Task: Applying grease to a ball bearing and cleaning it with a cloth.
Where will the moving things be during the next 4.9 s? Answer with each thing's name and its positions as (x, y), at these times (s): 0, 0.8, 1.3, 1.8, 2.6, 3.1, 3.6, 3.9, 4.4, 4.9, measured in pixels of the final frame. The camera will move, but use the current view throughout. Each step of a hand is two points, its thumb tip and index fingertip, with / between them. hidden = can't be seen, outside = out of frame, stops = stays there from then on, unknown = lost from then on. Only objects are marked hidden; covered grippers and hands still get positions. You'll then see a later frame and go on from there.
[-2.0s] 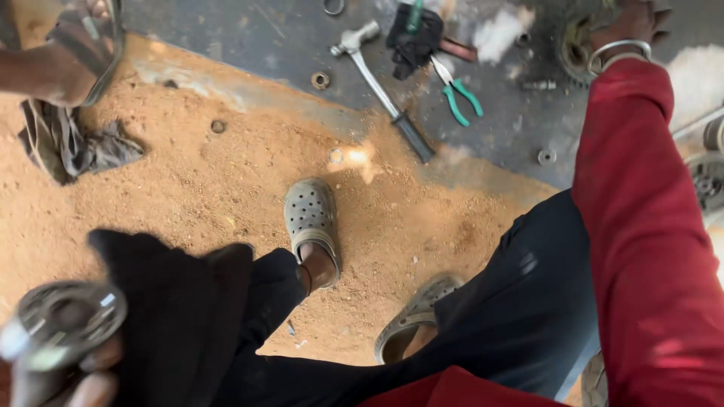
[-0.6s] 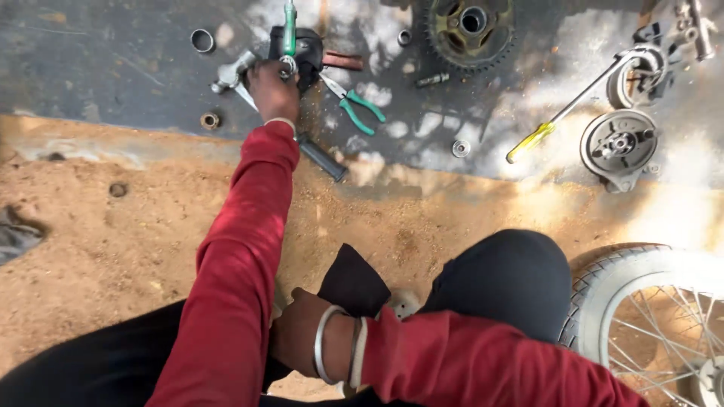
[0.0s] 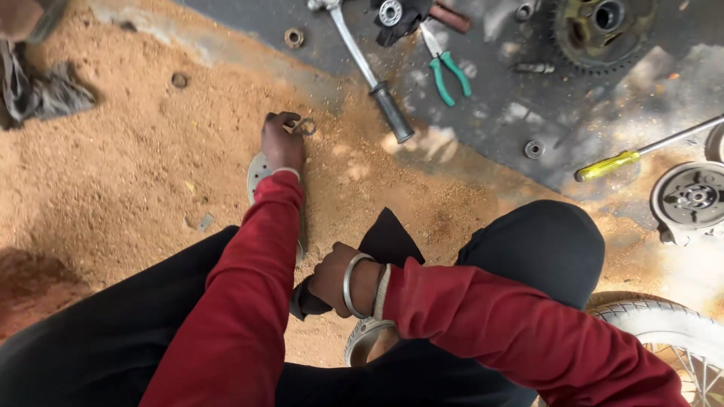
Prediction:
black cloth: (385, 243) (373, 236) (358, 264) (357, 189) (425, 289) (351, 277) (350, 284) (350, 281) (398, 241) (400, 320)
dark seal ring: (307, 127) (301, 129) (296, 80) (13, 287) (380, 395) (402, 261) (344, 165) (366, 187) (498, 271) (556, 366)
left hand: (301, 127)/(298, 119) (308, 138)/(301, 131) (278, 96)/(283, 85) outside outside/(326, 391) (384, 267)/(386, 242) (336, 184)/(338, 169) (365, 217)/(355, 199) (463, 274)/(474, 239) (507, 348)/(523, 322)
right hand: (346, 304)/(335, 296) (327, 297)/(319, 292) (325, 289)/(317, 266) (358, 237)/(350, 177) (539, 283)/(434, 219) (376, 302)/(374, 283) (359, 321)/(361, 313) (374, 294)/(371, 274) (436, 223)/(445, 204) (412, 320)/(392, 309)

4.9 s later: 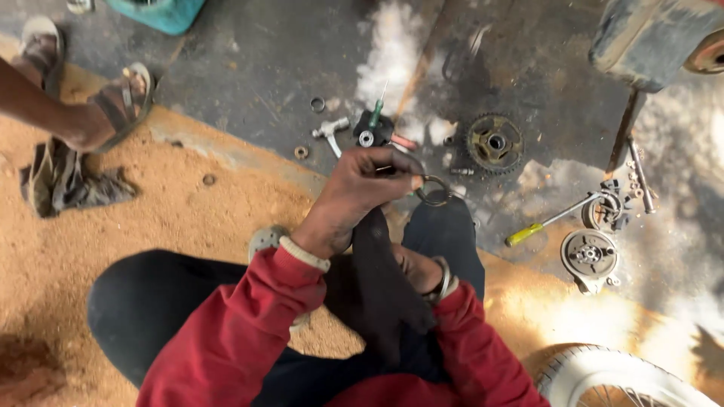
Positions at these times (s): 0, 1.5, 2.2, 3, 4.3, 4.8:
black cloth: (379, 288) (427, 217) (425, 217) (418, 202) (437, 187) (440, 195)
left hand: (414, 183)/(417, 174) (435, 209)/(424, 189) (426, 192)/(421, 182) (411, 171)/(420, 156) (437, 161)/(425, 160) (443, 156)/(422, 168)
right hand: (387, 286)/(373, 282) (463, 187)/(451, 172) (453, 192)/(451, 171) (454, 189)/(458, 163) (449, 181)/(456, 150) (449, 185)/(453, 150)

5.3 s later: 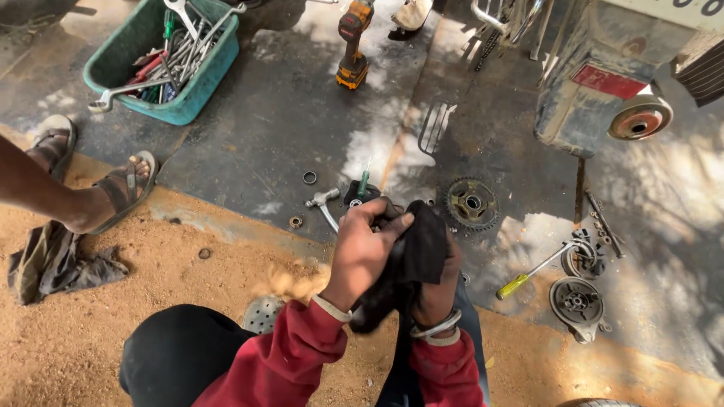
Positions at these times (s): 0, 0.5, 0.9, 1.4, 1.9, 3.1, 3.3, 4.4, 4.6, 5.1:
black cloth: (414, 254) (419, 256) (418, 261) (435, 261) (449, 279) (434, 296) (440, 303) (454, 306) (440, 314) (442, 317)
dark seal ring: hidden hidden (406, 216) (415, 228) (425, 241) (432, 259) (437, 263) (428, 273) (430, 274) (437, 275)
left hand: (412, 219)/(400, 222) (412, 223)/(405, 223) (400, 218)/(395, 215) (418, 233)/(412, 231) (418, 243)/(412, 239) (425, 266)/(419, 265) (430, 272)/(422, 271) (421, 277)/(410, 278) (421, 281)/(411, 279) (428, 283)/(421, 284)
right hand: (418, 236)/(422, 209) (422, 243)/(422, 222) (424, 251)/(425, 224) (442, 257)/(449, 241) (406, 246)/(427, 237) (451, 274)/(442, 255) (460, 283)/(453, 259) (497, 288)/(463, 260) (460, 293)/(450, 275) (458, 299)/(452, 279)

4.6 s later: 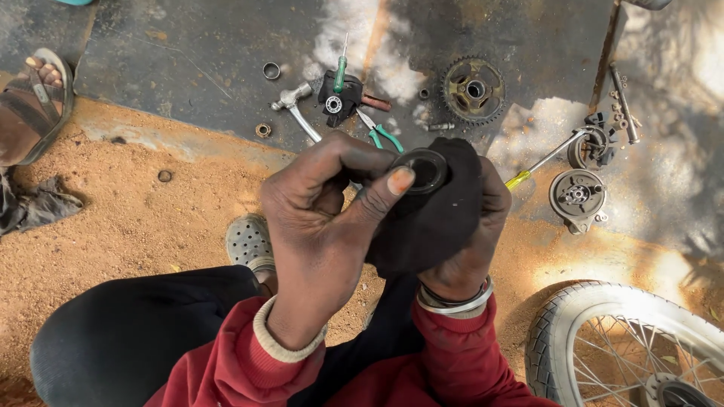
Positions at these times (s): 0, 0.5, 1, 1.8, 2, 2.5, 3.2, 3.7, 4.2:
black cloth: (432, 215) (435, 219) (439, 219) (445, 221) (450, 220) (449, 221) (444, 215) stops
dark seal ring: (421, 171) (432, 172) (436, 173) (436, 178) (440, 181) (431, 183) (419, 181) (428, 174) (427, 180)
left hand: (409, 181)/(395, 180) (419, 184)/(408, 186) (423, 188)/(414, 186) (427, 198)/(414, 198) (432, 202)/(419, 181) (431, 196)/(432, 182) (421, 186)/(422, 177) (424, 180)/(409, 166) (421, 177)/(411, 168)
right hand: (459, 187)/(446, 164) (456, 196)/(448, 170) (461, 199)/(452, 168) (488, 207)/(455, 170) (489, 212)/(454, 183) (478, 211)/(453, 198) (454, 193)/(447, 200) (455, 190)/(448, 174) (468, 184)/(427, 158)

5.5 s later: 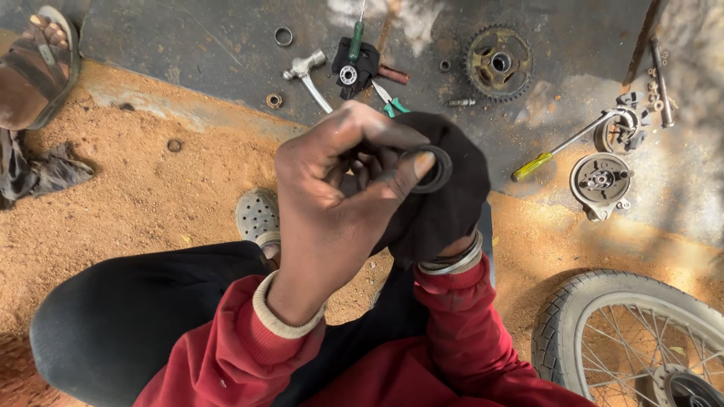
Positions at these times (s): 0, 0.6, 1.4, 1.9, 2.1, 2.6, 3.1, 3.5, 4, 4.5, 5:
black cloth: (447, 192) (436, 194) (421, 191) (383, 171) (357, 180) (314, 174) (297, 184) (326, 178) (336, 172) (330, 169) (328, 155)
dark seal ring: (427, 168) (431, 143) (423, 132) (398, 128) (383, 127) (328, 126) (298, 144) (294, 147) (307, 155) (308, 143) (253, 125)
left hand: (428, 162)/(414, 162) (431, 169)/(433, 140) (413, 145)/(413, 139) (384, 135)/(381, 134) (373, 130)/(363, 134) (321, 131)/(310, 136) (291, 140)/(287, 143) (287, 148)/(286, 153) (295, 154)/(293, 160) (305, 159)/(301, 150) (250, 138)/(248, 141)
right hand: (395, 160)/(401, 130) (471, 162)/(443, 141) (457, 147)/(441, 143) (409, 151)/(405, 131) (376, 156)/(381, 144) (336, 154)/(338, 158) (302, 171)/(306, 148) (326, 165)/(325, 140) (344, 145)/(341, 124) (326, 169)/(337, 163) (329, 150)/(322, 128)

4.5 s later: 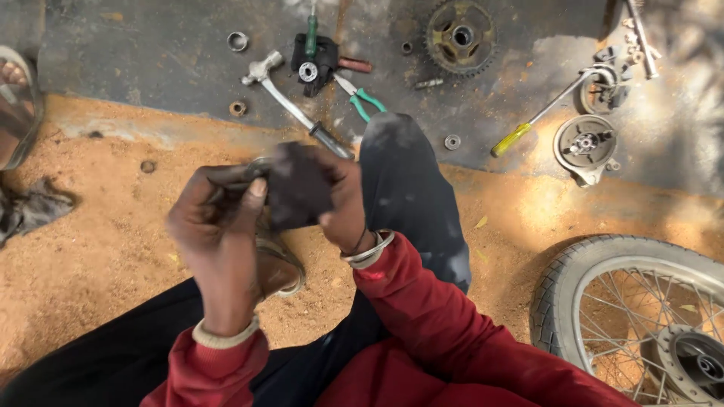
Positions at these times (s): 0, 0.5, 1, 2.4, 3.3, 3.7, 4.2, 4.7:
black cloth: (297, 187) (292, 174) (328, 95) (281, 72) stops
dark seal ring: (260, 167) (195, 159) (139, 80) (305, 92) (274, 146) (318, 128) (348, 118) hidden
small blue packet: hidden hidden hidden outside (209, 123) outside (73, 50) (73, 50)
left hand: (260, 183)/(254, 176) (194, 172)/(192, 175) (156, 91)/(154, 84) outside (183, 131)/(162, 109) outside outside outside
right hand: (287, 189)/(297, 182) (287, 171)/(277, 149) (341, 91)/(341, 65) (286, 97)/(289, 68) (259, 159)/(265, 146) (306, 128)/(304, 115) (339, 123)/(341, 113) (239, 114)/(230, 86)

